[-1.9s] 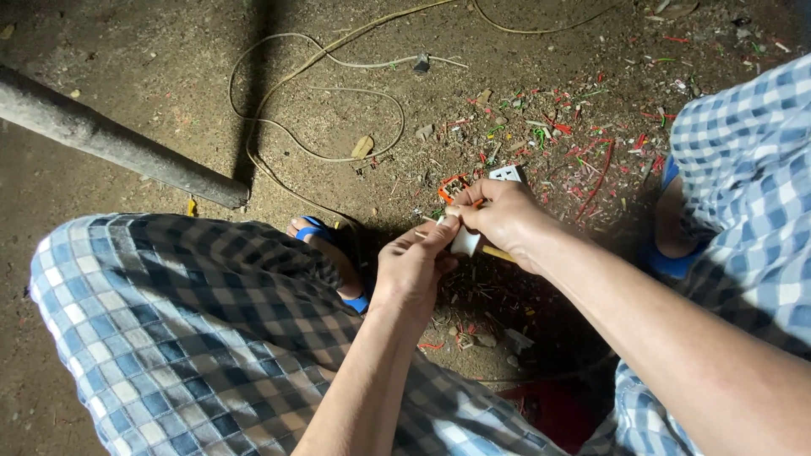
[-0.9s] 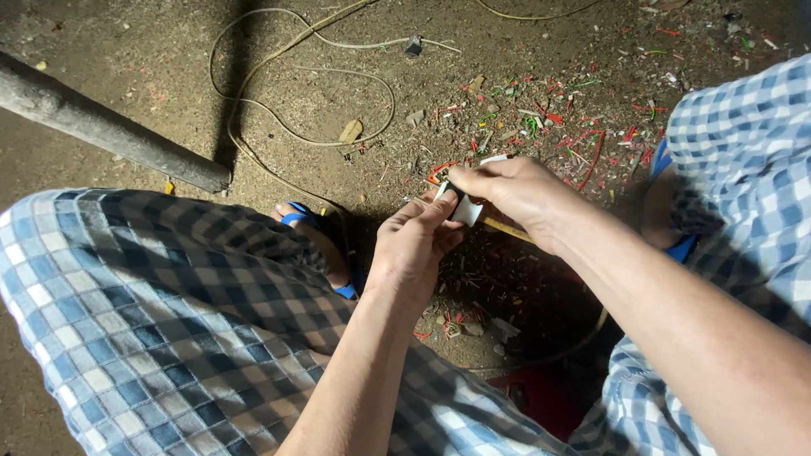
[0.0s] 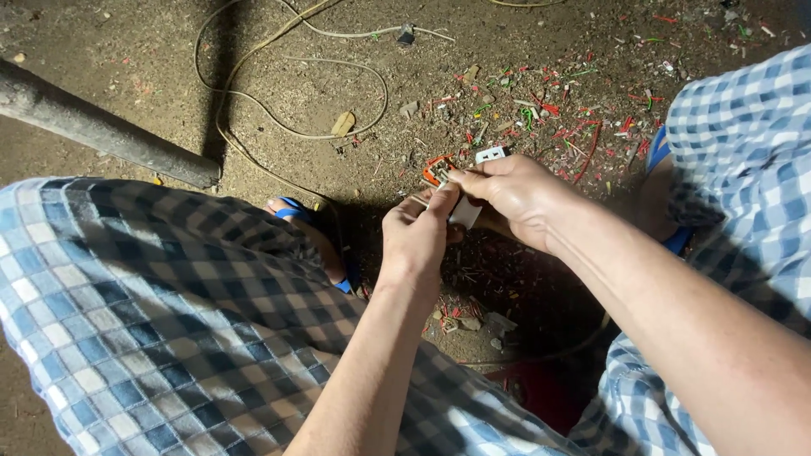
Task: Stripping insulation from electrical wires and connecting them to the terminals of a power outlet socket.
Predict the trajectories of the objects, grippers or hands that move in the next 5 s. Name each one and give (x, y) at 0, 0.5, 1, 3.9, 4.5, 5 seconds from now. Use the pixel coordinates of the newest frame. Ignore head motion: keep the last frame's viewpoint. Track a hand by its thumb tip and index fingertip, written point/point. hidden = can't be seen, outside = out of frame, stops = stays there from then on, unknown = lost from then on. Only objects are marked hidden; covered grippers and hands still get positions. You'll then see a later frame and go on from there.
white plug with black tape on a yellow cord: (459, 206) (455, 215) (450, 214) (436, 210) (427, 178) (436, 169)
left hand: (454, 181)/(454, 194) (454, 193)/(444, 206) (448, 190)/(400, 193) (436, 198)/(422, 213) (420, 168)/(415, 188) (422, 162)/(431, 169)
right hand: (445, 175)/(451, 181) (432, 190)/(457, 183) (456, 191)/(445, 195) unknown

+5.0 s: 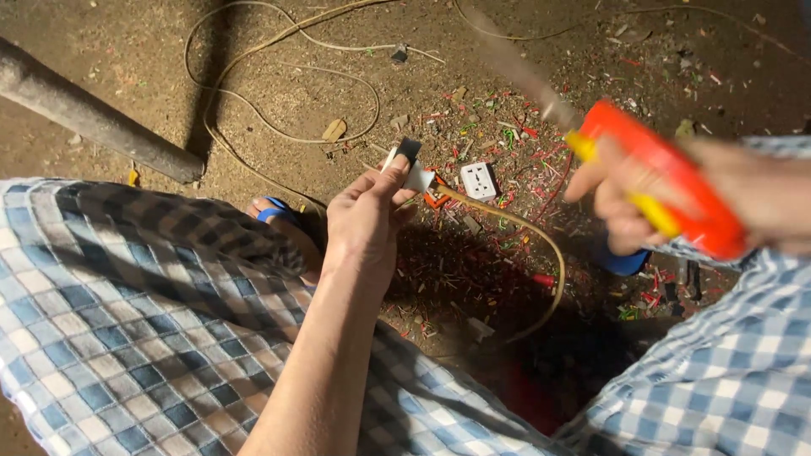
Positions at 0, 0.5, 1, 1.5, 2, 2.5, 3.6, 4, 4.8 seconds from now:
white plug with black tape on a yellow cord: (409, 170) (418, 172) (426, 181) (430, 184) (429, 185) (430, 185) (425, 201) (433, 198) (430, 218)
scissors with orange and yellow handles: (608, 146) (532, 222) (509, 222) (506, 223) (505, 223) (595, 144) (567, 212) stops
left hand: (396, 161)/(405, 170) (404, 165)/(412, 166) (413, 172)/(419, 180) (416, 176)/(427, 179) (415, 176)/(425, 179) (416, 176)/(425, 182) (420, 185)/(416, 192) (427, 185)/(419, 188) (428, 195)/(419, 210)
right hand: (600, 154)/(580, 200) (536, 250)/(563, 268) (506, 248)/(542, 256) (493, 252)/(542, 265) (499, 253)/(529, 269) (581, 106)/(562, 195) (509, 130)/(519, 139) (428, 174)/(420, 198) (443, 231)/(443, 233)

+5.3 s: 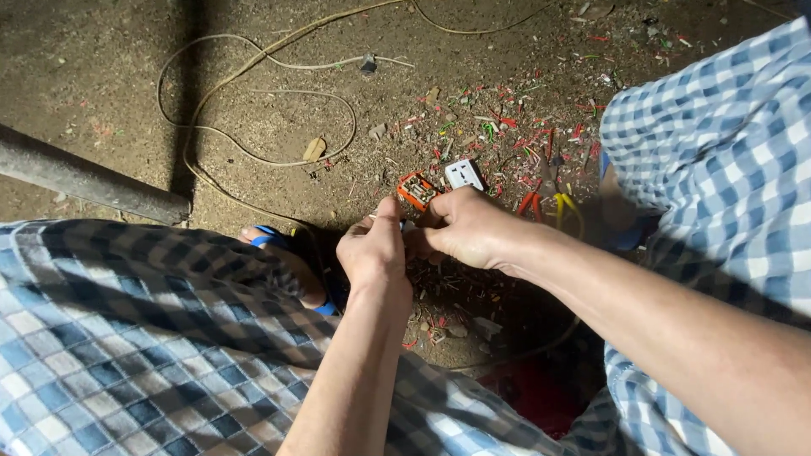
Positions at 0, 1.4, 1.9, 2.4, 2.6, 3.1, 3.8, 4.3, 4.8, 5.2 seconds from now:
white plug with black tape on a yellow cord: (408, 232) (407, 241) (405, 234) (406, 239) (403, 243) (414, 245) (423, 207) (404, 207) (399, 226) (401, 230)
left hand: (392, 210)/(384, 220) (396, 227)/(394, 230) (399, 209)/(391, 210) (401, 218)/(398, 225) (392, 224)/(400, 236) (402, 216)/(403, 233) (417, 182)/(408, 188) (398, 180)/(393, 193) (399, 198)/(392, 216) (399, 201)/(391, 217)
right hand: (418, 240)/(418, 241) (424, 245)/(427, 249) (418, 236)/(424, 244) (415, 241)/(423, 246) (415, 245)/(424, 249) (423, 235)/(418, 237) (421, 186)/(418, 208) (406, 213)/(410, 198) (408, 231)/(410, 221) (406, 238)/(405, 227)

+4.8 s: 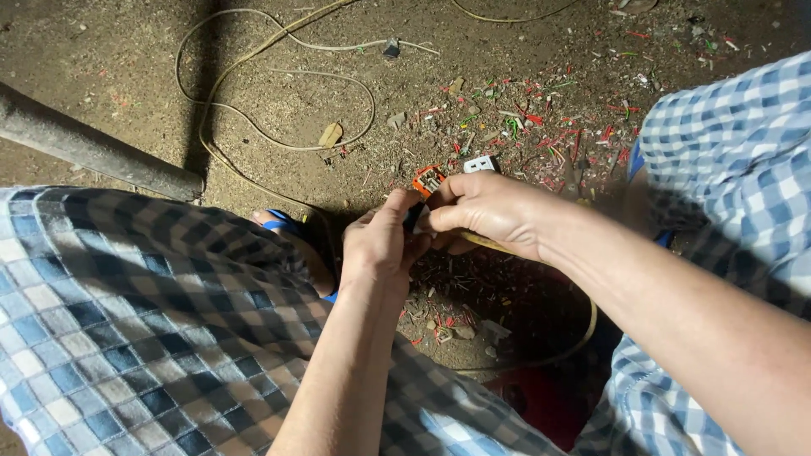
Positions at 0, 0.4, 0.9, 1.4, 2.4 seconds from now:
white plug with black tape on a yellow cord: (416, 220) (417, 225) (416, 228) (424, 228) (444, 174)
left hand: (417, 192)/(408, 209) (416, 194)/(406, 210) (413, 208)/(409, 219) (421, 205)/(403, 209) (387, 193)/(404, 188)
right hand: (425, 226)/(427, 216) (423, 234)/(421, 222) (429, 239)/(428, 227) (430, 235)/(426, 226) (451, 189)/(453, 165)

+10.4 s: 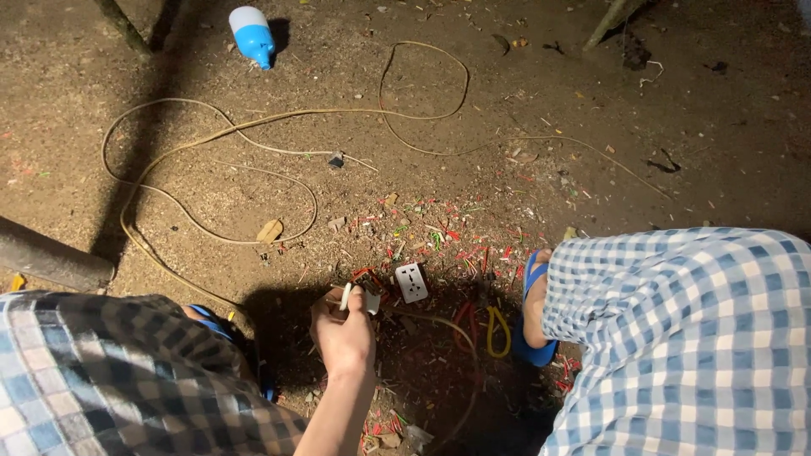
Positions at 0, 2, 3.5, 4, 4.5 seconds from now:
white plug with black tape on a yellow cord: (361, 300) (396, 301) (419, 318) (414, 335) (408, 336)
left hand: (354, 292)/(347, 297) (386, 288)/(381, 297) (406, 308)/(405, 314) (399, 311)/(396, 315) (381, 310)/(385, 329)

